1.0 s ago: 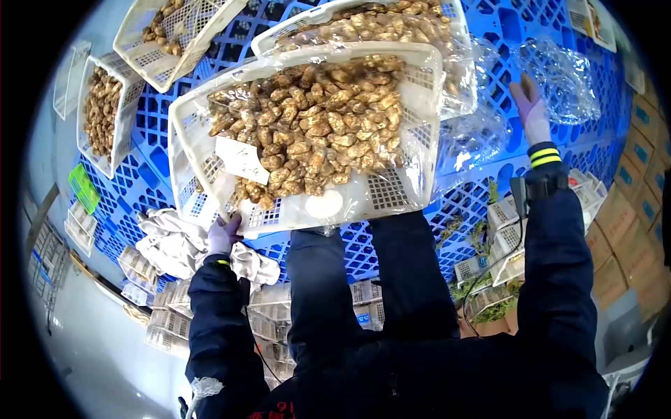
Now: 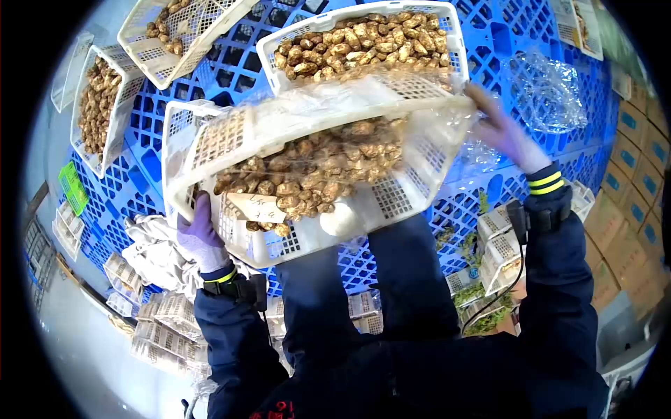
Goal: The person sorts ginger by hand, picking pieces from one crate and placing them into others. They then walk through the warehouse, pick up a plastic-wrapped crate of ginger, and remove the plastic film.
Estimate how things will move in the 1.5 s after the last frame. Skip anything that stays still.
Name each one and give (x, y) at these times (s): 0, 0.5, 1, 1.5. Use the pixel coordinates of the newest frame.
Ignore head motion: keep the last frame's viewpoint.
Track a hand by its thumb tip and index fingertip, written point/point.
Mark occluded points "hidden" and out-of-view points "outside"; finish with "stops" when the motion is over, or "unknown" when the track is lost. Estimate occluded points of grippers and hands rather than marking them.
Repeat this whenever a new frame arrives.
white plastic crate of ginger with paper label: (315, 168) (318, 170) (312, 147) (314, 149)
clear plastic film: (446, 136) (467, 152) (457, 183) (465, 189)
left hand: (201, 199)/(194, 189) (200, 199)/(195, 191) (203, 159)/(196, 149) (304, 225)/(316, 222)
right hand: (477, 120)/(477, 80) (508, 147)/(507, 142) (501, 201)/(501, 193) (504, 215)/(502, 209)

